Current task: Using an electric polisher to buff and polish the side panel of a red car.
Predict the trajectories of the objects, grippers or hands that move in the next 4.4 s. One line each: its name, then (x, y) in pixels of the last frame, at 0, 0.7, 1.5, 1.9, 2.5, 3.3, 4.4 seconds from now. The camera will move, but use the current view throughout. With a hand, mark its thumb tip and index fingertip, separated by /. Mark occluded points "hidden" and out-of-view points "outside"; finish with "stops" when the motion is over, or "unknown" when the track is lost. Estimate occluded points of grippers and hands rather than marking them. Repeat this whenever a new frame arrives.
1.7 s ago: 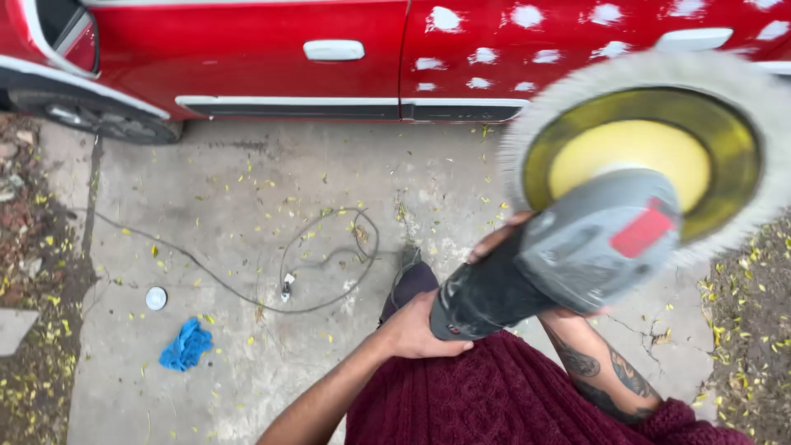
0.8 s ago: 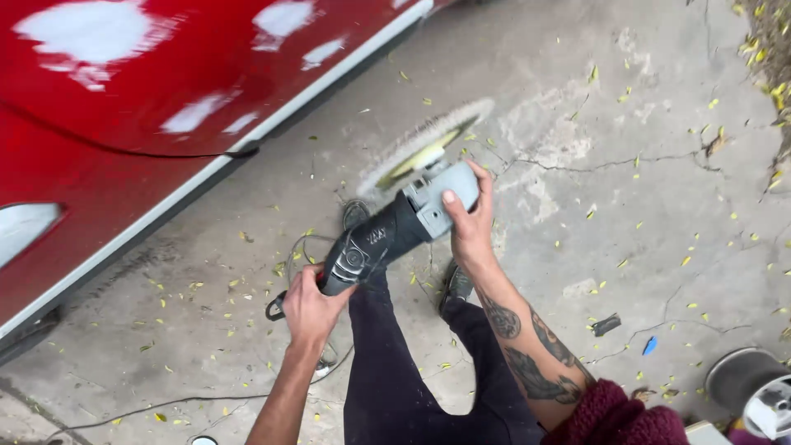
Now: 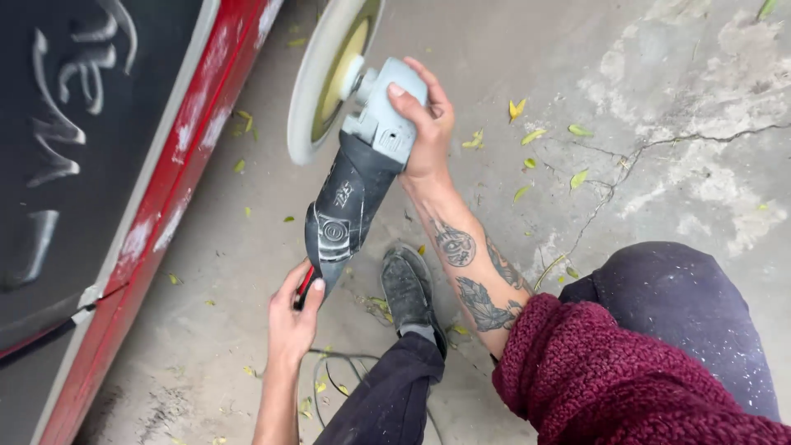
electric polisher with round buffing pad: (365, 155) (338, 107) (351, 113) (325, 118) (337, 59) (306, 113) (322, 82)
left hand: (323, 280)/(313, 259) (319, 263)/(292, 230) (325, 253)/(309, 230) (308, 259)/(271, 210) (331, 185)/(271, 130) (327, 236)/(265, 196) (357, 217)/(327, 197)
right hand: (400, 91)/(406, 57) (361, 52)/(362, 29) (391, 49)/(392, 23) (359, 61)/(354, 40) (371, 5)/outside (336, 37)/(327, 17) outside

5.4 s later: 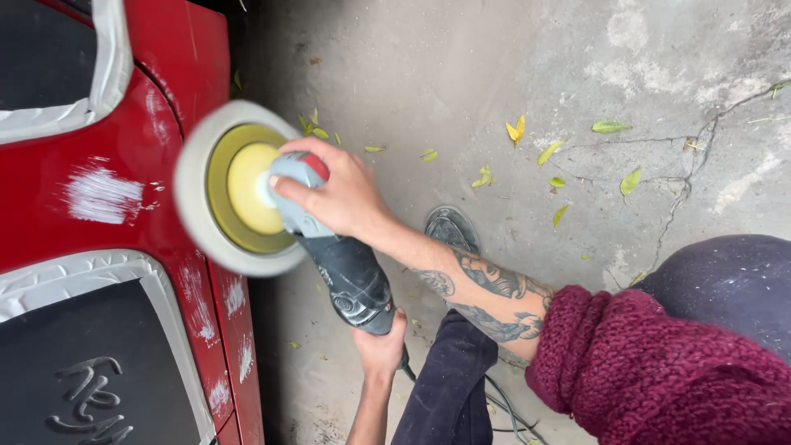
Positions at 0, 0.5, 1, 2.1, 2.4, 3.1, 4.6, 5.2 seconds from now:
electric polisher with round buffing pad: (303, 229) (321, 142) (308, 121) (300, 244) (315, 164) (305, 295) (291, 181) (289, 321)
left hand: (399, 309)/(387, 303) (417, 260)/(406, 241) (406, 257)/(398, 244) (380, 314)/(359, 301) (389, 263)/(344, 245) (367, 350)/(345, 337) (344, 281)/(303, 262) (344, 382)/(316, 368)
right hand: (276, 186)/(282, 152) (273, 82)/(285, 11) (253, 61)/outside (291, 217)/(272, 168) (309, 111)/(289, 60) (293, 274)/(283, 233) (292, 134)/(285, 90) (284, 300)/(282, 260)

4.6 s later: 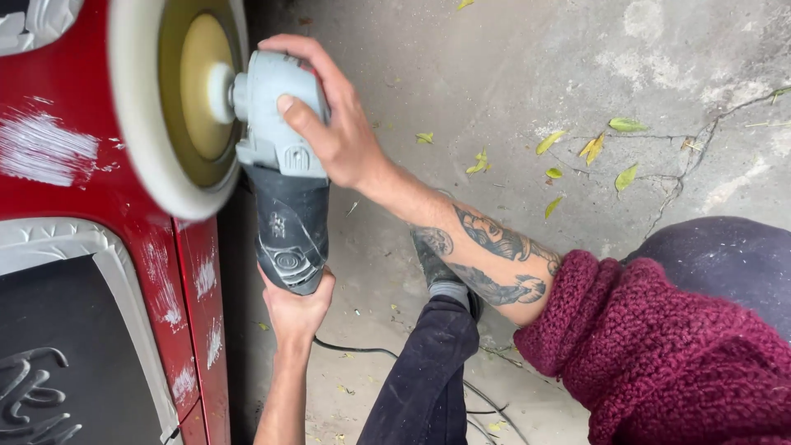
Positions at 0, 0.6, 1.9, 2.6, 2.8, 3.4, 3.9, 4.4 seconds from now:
electric polisher with round buffing pad: (274, 161) (263, 312) (289, 263) (275, 362) (276, 299) (267, 186) (263, 328) (263, 380)
left hand: (324, 271)/(280, 248) (317, 375)/(288, 359) (315, 378)/(256, 350) outside/(246, 435) (293, 398)/(242, 370) (305, 325)/(239, 287) (288, 421)/(239, 395) outside/(245, 435)
right hand: (283, 109)/(276, 57) (262, 292)/(260, 247) (307, 187)/(301, 197) (273, 292)/(272, 297) (280, 225)/(273, 245) (263, 60)/(265, 102) (264, 259)/(269, 266) (258, 330)/(267, 328)

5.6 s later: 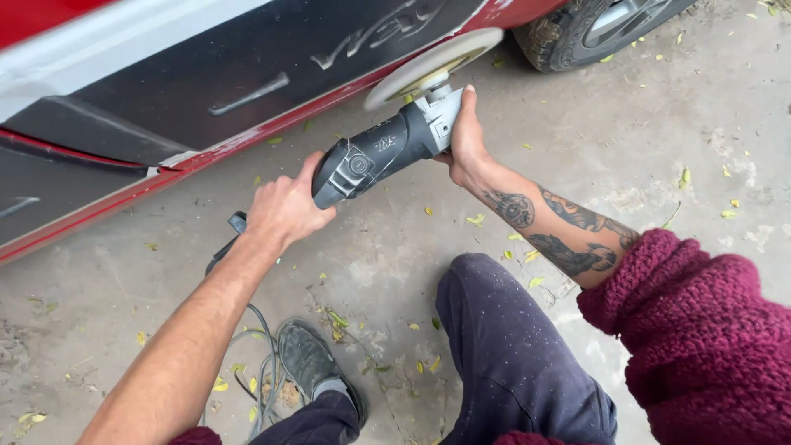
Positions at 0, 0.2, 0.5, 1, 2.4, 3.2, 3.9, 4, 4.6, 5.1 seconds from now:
electric polisher with round buffing pad: (410, 126) (417, 111) (478, 97) (473, 98) (423, 123) (170, 273) (315, 175) (337, 161) (152, 287) (300, 188)
left hand: (324, 205)/(316, 145) (340, 189)/(330, 128) (378, 162)/(372, 97) (382, 180)/(376, 113) (351, 206)/(338, 150) (142, 378)/(96, 334) (253, 266)/(226, 206) (268, 250)/(246, 189) (121, 385)/(80, 337) (234, 275)/(211, 221)
right hand: (473, 80)/(428, 95) (483, 68)/(442, 87) (539, 57)/(496, 65) (540, 57)/(492, 66) (478, 79)/(441, 84) (215, 208)/(211, 220) (367, 129)/(338, 129) (390, 121)/(360, 121) (191, 239)/(197, 234) (330, 172)/(355, 144)

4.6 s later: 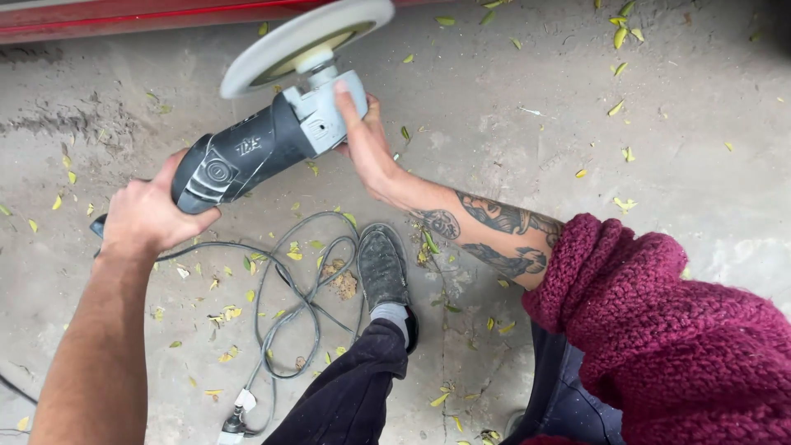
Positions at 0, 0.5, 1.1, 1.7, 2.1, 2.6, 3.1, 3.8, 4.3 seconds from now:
electric polisher with round buffing pad: (278, 126) (490, 78) (439, 85) (373, 110) (611, 66) (539, 86) (405, 133) (600, 105) (423, 129)
left hand: (213, 214)/(189, 148) (371, 150)/(368, 78) (337, 162)/(332, 93) (303, 190)/(286, 128) (482, 133)/(488, 62) (425, 159)/(424, 92) (369, 243)/(353, 226) (490, 200)/(473, 136) (424, 239)/(371, 202)
right hand: (348, 87)/(339, 90) (549, 70)/(573, 52) (502, 76)/(529, 58) (423, 88)/(455, 66) (705, 45)/(721, 35) (605, 68)/(625, 52) (430, 116)/(454, 70) (690, 53)/(709, 24) (427, 99)/(440, 57)

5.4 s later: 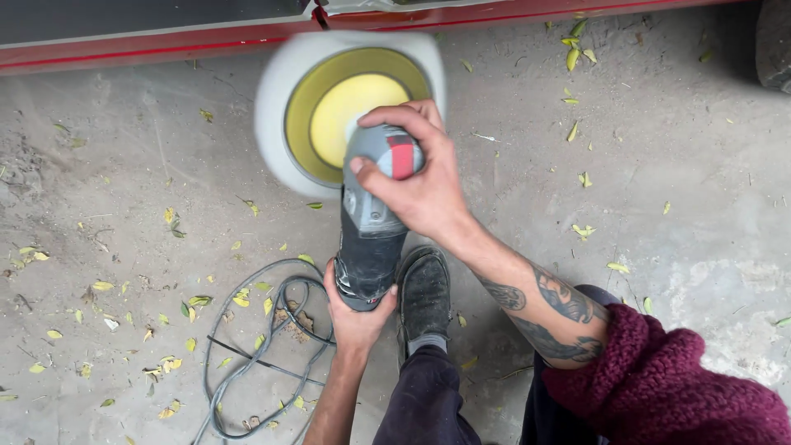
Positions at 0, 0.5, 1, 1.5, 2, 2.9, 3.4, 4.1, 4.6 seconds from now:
electric polisher with round buffing pad: (371, 183) (502, 180) (431, 182) (453, 187) (669, 159) (471, 176) (685, 155) (487, 179) (747, 146)
left hand: (395, 290)/(337, 256) (455, 283)/(408, 226) (433, 294)/(379, 250) (446, 318)/(390, 268) (563, 277)/(519, 202) (461, 287)/(401, 247) (551, 254)/(521, 185) (468, 277)/(412, 237) (592, 243)/(566, 173)
right hand: (361, 167)/(366, 130) (518, 144)/(536, 111) (430, 165)/(443, 125) (456, 156)/(476, 113) (752, 109)/(765, 90) (520, 160)/(530, 115) outside (550, 170)/(564, 123) outside

